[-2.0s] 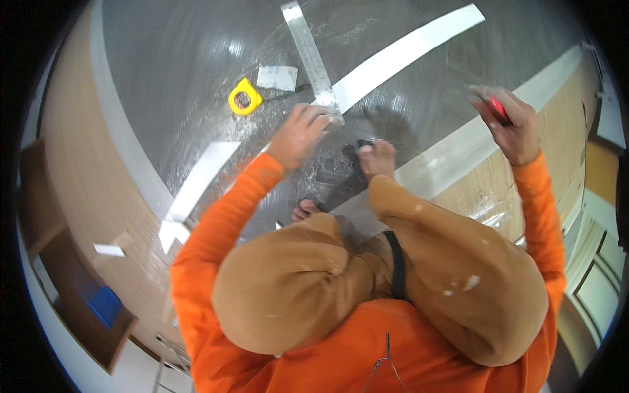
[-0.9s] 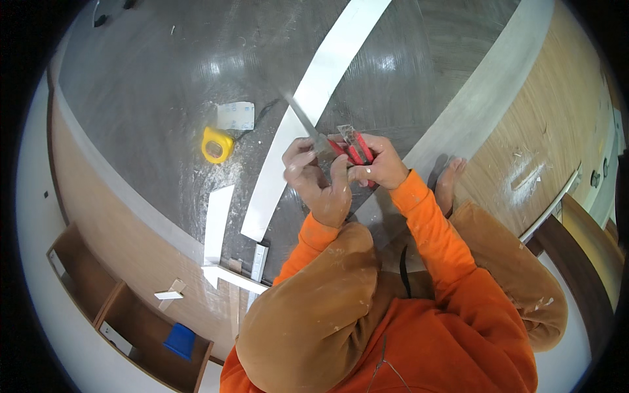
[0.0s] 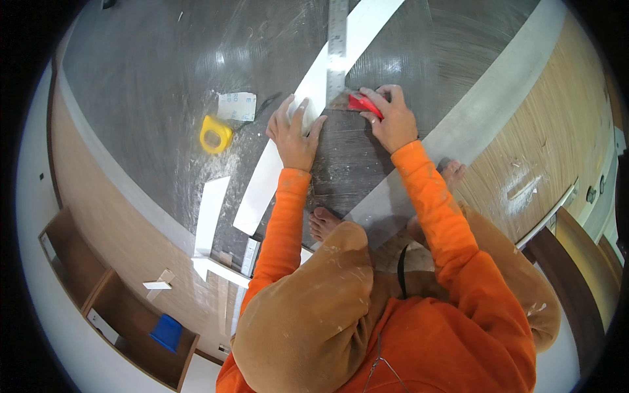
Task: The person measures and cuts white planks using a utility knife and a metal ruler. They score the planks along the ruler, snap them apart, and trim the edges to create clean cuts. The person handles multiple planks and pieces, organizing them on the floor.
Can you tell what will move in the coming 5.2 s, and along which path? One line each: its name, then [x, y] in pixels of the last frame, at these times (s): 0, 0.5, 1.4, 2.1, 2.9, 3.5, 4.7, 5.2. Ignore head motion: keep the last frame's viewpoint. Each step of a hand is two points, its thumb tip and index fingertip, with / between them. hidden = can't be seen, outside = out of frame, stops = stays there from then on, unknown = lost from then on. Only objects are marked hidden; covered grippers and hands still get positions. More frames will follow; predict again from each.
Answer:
metal try square ruler with red handle: [336, 54] [344, 50] [328, 61] [306, 79] [305, 80] [306, 82] stops
red utility knife: [368, 104] [376, 87] [365, 90] [343, 119] [333, 123] [335, 129] [333, 135] [333, 134]
long white plank: [314, 84] [311, 90] [308, 83] [284, 114] stops
left hand: [323, 119]/[307, 102] [327, 119]/[307, 101] [334, 106]/[309, 79] [316, 132]/[281, 104] [306, 133]/[287, 108] [310, 134]/[303, 112] stops
right hand: [363, 113]/[362, 90] [374, 99]/[372, 74] [362, 104]/[360, 78] [347, 127]/[329, 103] [343, 128]/[311, 108] [348, 129]/[311, 114] stops

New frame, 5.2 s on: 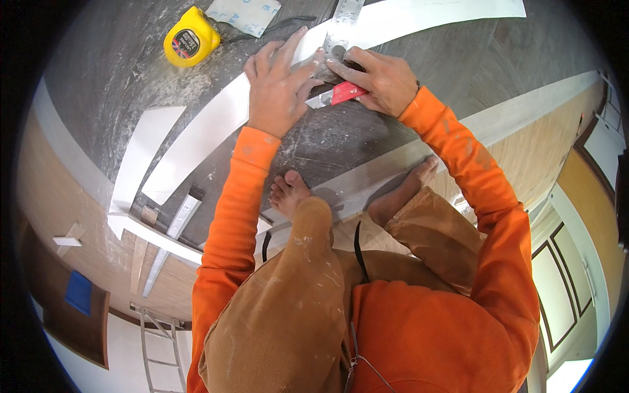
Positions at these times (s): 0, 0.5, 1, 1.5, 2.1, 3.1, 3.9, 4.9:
metal try square ruler with red handle: [342, 28] [343, 21] [346, 12] [345, 10] outside outside [342, 3] [350, 19]
red utility knife: [343, 92] [343, 90] [350, 82] [381, 37] [351, 27] [352, 26] [378, 37] [541, 60]
long white plank: [313, 44] [315, 43] [314, 44] [309, 48] [297, 54] [295, 52] [313, 39] [278, 91]
left hand: [314, 82]/[325, 55] [304, 82]/[327, 57] [298, 84]/[324, 60] [323, 80]/[318, 53] [329, 81]/[314, 58] [329, 80]/[320, 56] [317, 76]/[319, 55] [326, 76]/[329, 54]
right hand: [356, 92]/[332, 64] [353, 90]/[328, 63] [349, 92]/[331, 61] [345, 71]/[358, 50] [340, 59]/[349, 40] [345, 64]/[352, 38] [363, 49]/[359, 10] [538, 52]/[512, 22]

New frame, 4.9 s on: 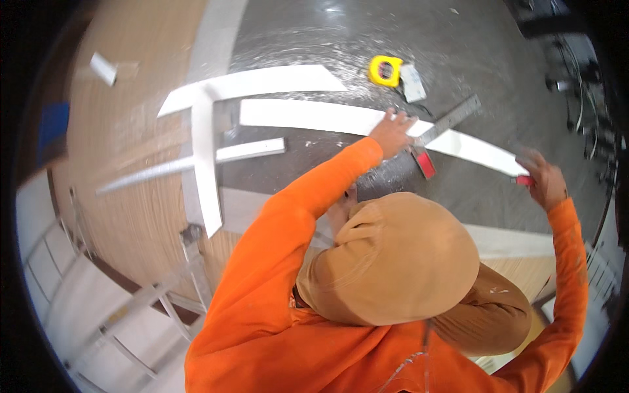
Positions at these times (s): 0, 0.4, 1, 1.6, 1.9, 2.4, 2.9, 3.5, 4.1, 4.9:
metal try square ruler with red handle: [439, 128] [439, 121] [432, 120] [438, 122] [437, 122] [415, 138] [409, 143] [412, 145] [413, 142] [423, 132]
red utility knife: [525, 181] [431, 146] [424, 154] [437, 149] [438, 145] [419, 128] [407, 133] [410, 137] [414, 132] [431, 120]
long white plank: [415, 129] [407, 127] [403, 130] stops
left hand: [407, 149]/[416, 139] [396, 147]/[408, 138] [389, 197]/[380, 178] [410, 145]/[395, 145] [422, 155]/[408, 145] [426, 147]/[413, 138] stops
right hand: [524, 177]/[516, 158] [444, 144]/[427, 134] [436, 151]/[415, 136] [447, 148]/[422, 134] [443, 150]/[422, 134] [424, 132]/[419, 125] [415, 135]/[412, 127] [421, 134]/[417, 130] [424, 129]/[421, 126] [436, 120]/[435, 115]

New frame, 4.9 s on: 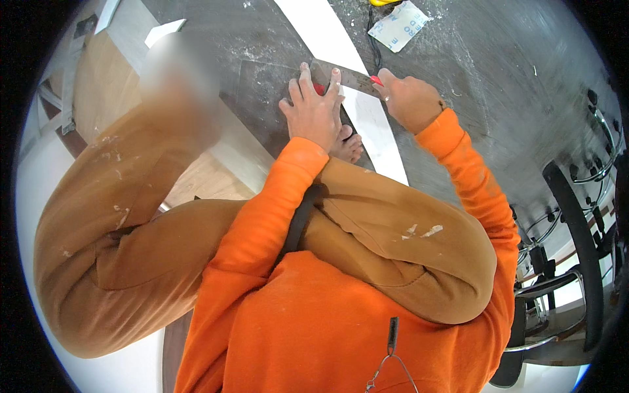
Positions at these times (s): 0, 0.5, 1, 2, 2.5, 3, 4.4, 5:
metal try square ruler with red handle: [356, 82] [336, 73] [341, 71] [340, 75] [355, 81] [364, 85] [364, 83] [345, 110]
red utility knife: [376, 81] [341, 65] [345, 63] [346, 68] [371, 79] [392, 87] [381, 80] [435, 91]
left hand: [339, 99]/[337, 75] [343, 103]/[339, 76] [330, 99]/[341, 75] [324, 104]/[344, 84] [320, 105]/[341, 85] [320, 102]/[340, 83] [326, 101]/[345, 82] [299, 108]/[319, 86]
right hand: [380, 86]/[387, 82] [341, 72]/[351, 67] [345, 69]/[356, 64] [356, 76]/[362, 71] [378, 85]/[385, 83] [396, 92]/[401, 89] [391, 88]/[386, 81] [429, 93]/[437, 81]

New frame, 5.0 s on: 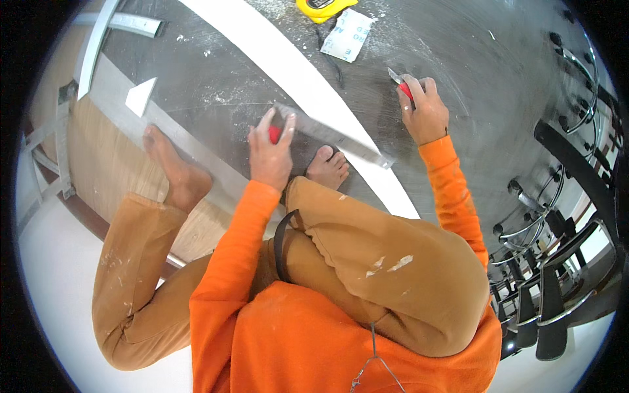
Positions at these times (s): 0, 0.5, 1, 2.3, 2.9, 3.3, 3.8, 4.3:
metal try square ruler with red handle: [324, 133] [240, 124] [283, 208] stops
red utility knife: [405, 89] [401, 95] [372, 101] [394, 131] [335, 134] [317, 130] [318, 128] [326, 123]
long white plank: [319, 98] [319, 98] [319, 98] [324, 108] [350, 122] [346, 124] [344, 120] [339, 121]
left hand: [279, 141]/[292, 115] [190, 128]/[188, 103] [191, 106]/[191, 79] [295, 73]/[306, 55] [329, 103]/[342, 92] [313, 121]/[334, 107] [289, 139]/[320, 120] [302, 131]/[324, 109]
right hand: [400, 93]/[404, 79] [393, 97]/[404, 82] [367, 104]/[372, 95] [381, 122]/[386, 119] [344, 127]/[357, 131] [329, 122]/[351, 127] [336, 119]/[354, 124] [336, 111]/[348, 125]

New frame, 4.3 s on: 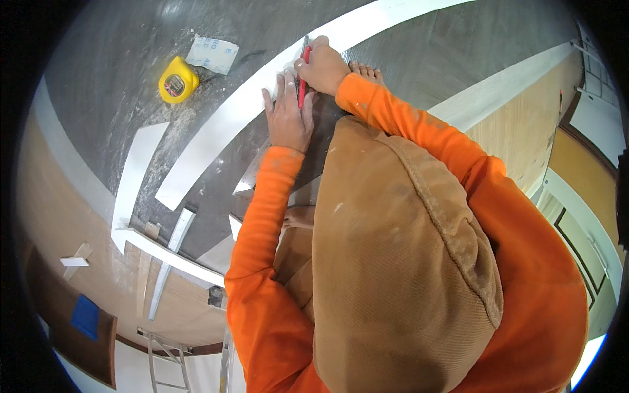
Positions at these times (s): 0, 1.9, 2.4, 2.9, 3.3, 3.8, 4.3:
red utility knife: [304, 74] [300, 73] [398, 70] [416, 49] stops
long white plank: [285, 67] [279, 79] [294, 65] [306, 60] [334, 43] [404, 80] hidden
left hand: [310, 96]/[289, 74] [286, 101]/[265, 77] [298, 80]/[280, 45] [316, 71]/[281, 58] outside/[260, 42] outside/[271, 71] unknown
right hand: [296, 62]/[316, 50] [293, 53]/[308, 42] [396, 56]/[406, 49] [372, 29]/[355, 31] outside outside unknown

